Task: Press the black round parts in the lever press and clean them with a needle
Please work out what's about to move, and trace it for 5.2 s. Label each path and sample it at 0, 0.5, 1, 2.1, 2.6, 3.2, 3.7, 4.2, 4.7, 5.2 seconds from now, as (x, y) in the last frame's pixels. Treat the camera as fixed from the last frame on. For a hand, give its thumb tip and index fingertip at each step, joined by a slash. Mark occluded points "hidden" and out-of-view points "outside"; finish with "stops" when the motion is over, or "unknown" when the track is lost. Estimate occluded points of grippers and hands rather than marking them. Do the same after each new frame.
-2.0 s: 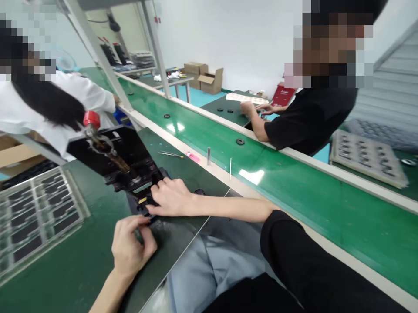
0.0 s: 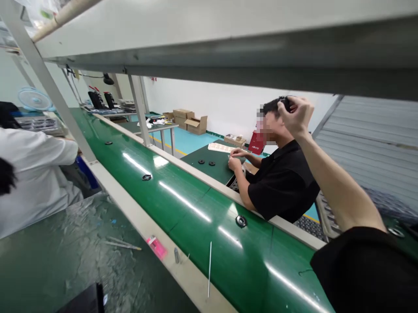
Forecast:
thin metal needle: (210, 269) (210, 269) (210, 269) outside outside outside outside outside outside outside
black round part: (285, 104) (218, 184) (218, 191) stops
right hand: (276, 103)/(280, 102) (214, 186)/(216, 185) (226, 243)/(233, 249) outside outside outside outside outside outside outside

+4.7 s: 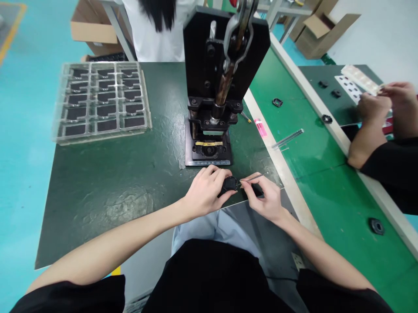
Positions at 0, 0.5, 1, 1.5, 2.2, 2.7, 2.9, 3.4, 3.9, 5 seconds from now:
thin metal needle: (252, 178) (246, 177) (291, 154) (263, 178) (255, 177) (252, 176) (251, 176) (245, 177) (330, 188) (312, 187)
black round part: (277, 103) (277, 103) (277, 103) (277, 103) (277, 103) (277, 103) (277, 103) (277, 103) (277, 103) (317, 181)
right hand: (244, 184)/(245, 190) (240, 184)/(241, 192) (277, 173)/(282, 154) (272, 170)/(263, 181) (258, 173)/(252, 178) (241, 179)/(237, 184) (241, 179)/(238, 185) (237, 179)/(236, 188) (323, 174)/(306, 175) (298, 180)/(304, 186)

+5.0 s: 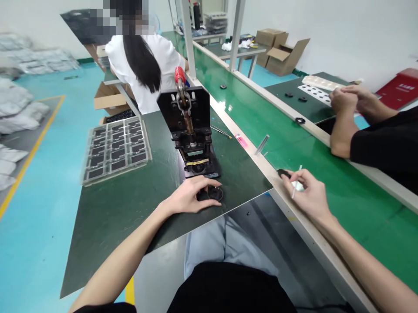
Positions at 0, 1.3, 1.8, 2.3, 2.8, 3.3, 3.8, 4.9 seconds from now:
press lever with red handle: (180, 77) (182, 71) (190, 119) (179, 74) (181, 80) stops
thin metal needle: (297, 182) (255, 189) (268, 195) (255, 211) (196, 168) (196, 162) hidden (324, 113)
black round part: (214, 193) (198, 166) (198, 166) (198, 166) (214, 166) (232, 166) (251, 165) (310, 122)
black round part: (284, 174) (238, 178) (238, 178) (237, 180) (237, 180) (237, 180) (237, 180) (235, 184)
left hand: (220, 204)/(220, 186) (195, 51)/(187, 65) (204, 139)/(190, 149) (169, 63)/(170, 80) (176, 171)/(173, 163) (187, 173)/(190, 170) (190, 171)/(193, 167) (242, 190)/(246, 175)
right hand: (282, 178)/(289, 182) (248, 188)/(244, 184) (258, 191)/(246, 180) (250, 196)/(239, 190) (190, 171)/(203, 162) (195, 168)/(202, 161) (248, 170)/(248, 164) (320, 117)/(313, 117)

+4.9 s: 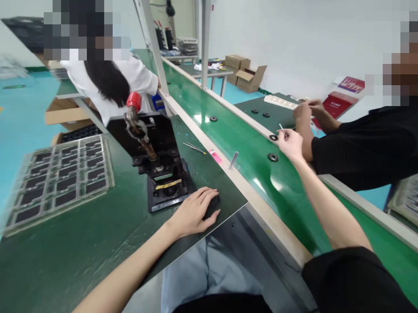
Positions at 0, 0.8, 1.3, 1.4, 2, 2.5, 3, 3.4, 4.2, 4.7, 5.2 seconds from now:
thin metal needle: (283, 130) (181, 179) (181, 182) (183, 180) (183, 179) (194, 172) (206, 200) (205, 200) (203, 198) (202, 190) (182, 179)
black round part: (274, 137) (266, 144) stops
black round part: (213, 204) (203, 223) (205, 221) (204, 222) (200, 219) stops
left hand: (219, 211)/(221, 195) (202, 235)/(206, 220) (202, 232)/(202, 215) (199, 235)/(203, 217) (197, 230)/(199, 216) (199, 225)/(196, 213) (201, 225)/(192, 210) stops
right hand: (281, 134)/(276, 134) (177, 181)/(175, 186) (173, 186)/(171, 189) (172, 186)/(171, 189) (171, 186)/(176, 191) (181, 181)/(184, 183) (196, 208)/(197, 212) (196, 209)/(196, 213) (197, 204)/(198, 210) (189, 198)/(188, 202) (171, 185)/(175, 189)

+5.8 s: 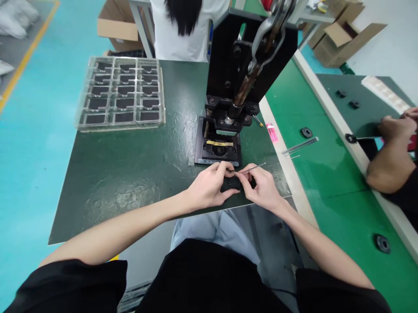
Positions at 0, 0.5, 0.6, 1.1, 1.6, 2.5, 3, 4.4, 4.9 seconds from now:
press lever with red handle: (278, 9) (278, 9) (278, 9) (278, 9) (278, 9) (278, 9) (278, 9) (278, 9) outside
thin metal needle: (250, 169) (241, 173) (239, 173) (267, 164) (251, 172) (251, 170) (384, 163) (329, 191) (333, 196)
black round part: (233, 183) (231, 183) (231, 183) (235, 183) (236, 183) (236, 182) (236, 182) (229, 150) (229, 150)
black round part: (306, 132) (306, 132) (306, 132) (306, 132) (306, 132) (306, 132) (306, 132) (334, 180) (329, 180)
left hand: (236, 191)/(234, 172) (234, 191)/(233, 170) (234, 191)/(233, 170) (238, 192)/(233, 171) (238, 191)/(234, 170) (237, 191)/(234, 170) (237, 190)/(231, 173) (218, 135)/(211, 130) outside
right hand: (239, 174)/(239, 178) (237, 175)/(235, 183) (236, 176)/(236, 183) (277, 170)/(268, 151) (262, 172)/(248, 166) (244, 174)/(245, 180) (348, 160)/(327, 160) (324, 182)/(321, 176) (322, 184)/(306, 180)

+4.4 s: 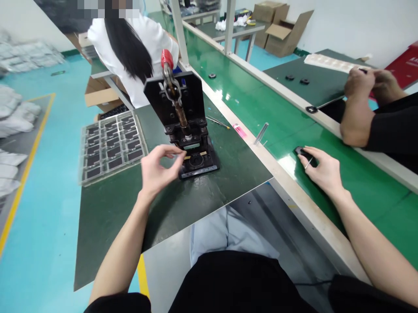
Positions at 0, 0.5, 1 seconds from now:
press lever with red handle: (167, 63) (166, 61) (172, 113)
thin metal needle: (308, 163) (294, 167) (246, 164)
black round part: (300, 152) (275, 156) (235, 168)
left hand: (184, 153)/(178, 151) (163, 43)/(164, 62) (182, 108)/(185, 116)
right hand: (299, 156)/(297, 152) (281, 160)/(271, 161) (237, 165)/(235, 172)

